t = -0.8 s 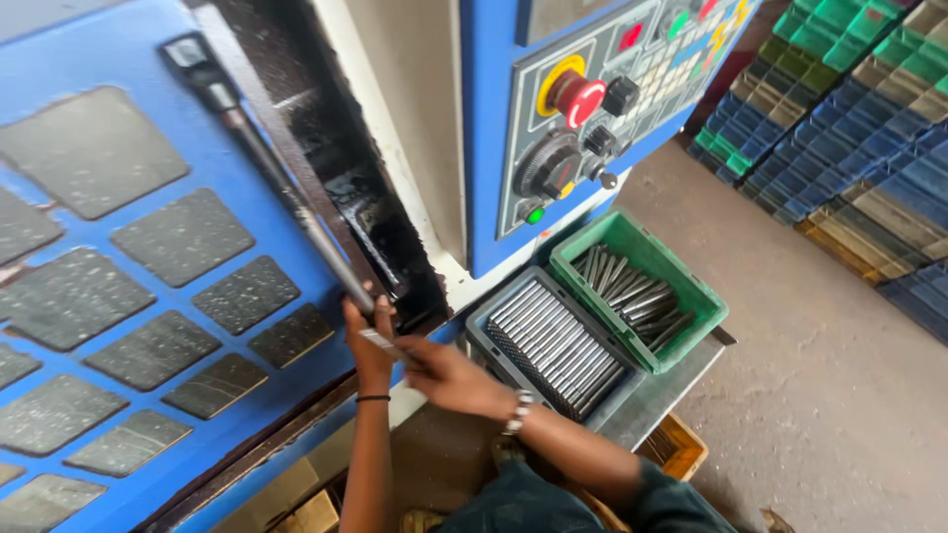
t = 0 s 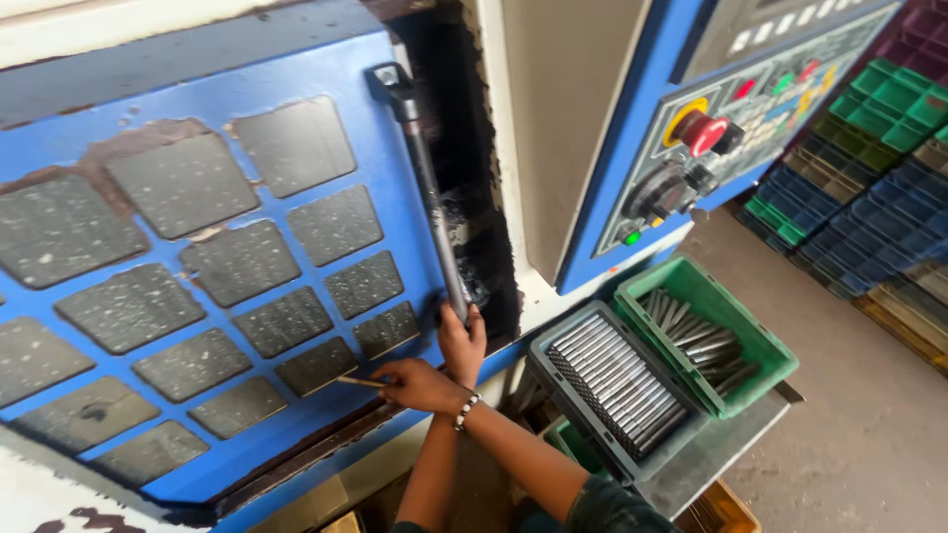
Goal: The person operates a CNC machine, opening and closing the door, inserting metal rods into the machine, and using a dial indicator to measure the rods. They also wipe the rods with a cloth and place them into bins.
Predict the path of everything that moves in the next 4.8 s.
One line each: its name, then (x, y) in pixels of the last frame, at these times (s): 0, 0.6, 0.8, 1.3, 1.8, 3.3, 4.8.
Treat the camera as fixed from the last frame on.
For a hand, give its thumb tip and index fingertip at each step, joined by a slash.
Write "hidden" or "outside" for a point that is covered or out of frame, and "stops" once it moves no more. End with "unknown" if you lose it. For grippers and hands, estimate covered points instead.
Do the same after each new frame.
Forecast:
short metal rod: (366, 382) (375, 403) (388, 406) (416, 393) hidden hidden hidden
right hand: (378, 392)/(370, 377) (383, 395)/(383, 389) (375, 385)/(385, 392) (390, 351)/(389, 379) (377, 373)/(384, 392) (387, 355)/(407, 379) (385, 365)/(402, 391)

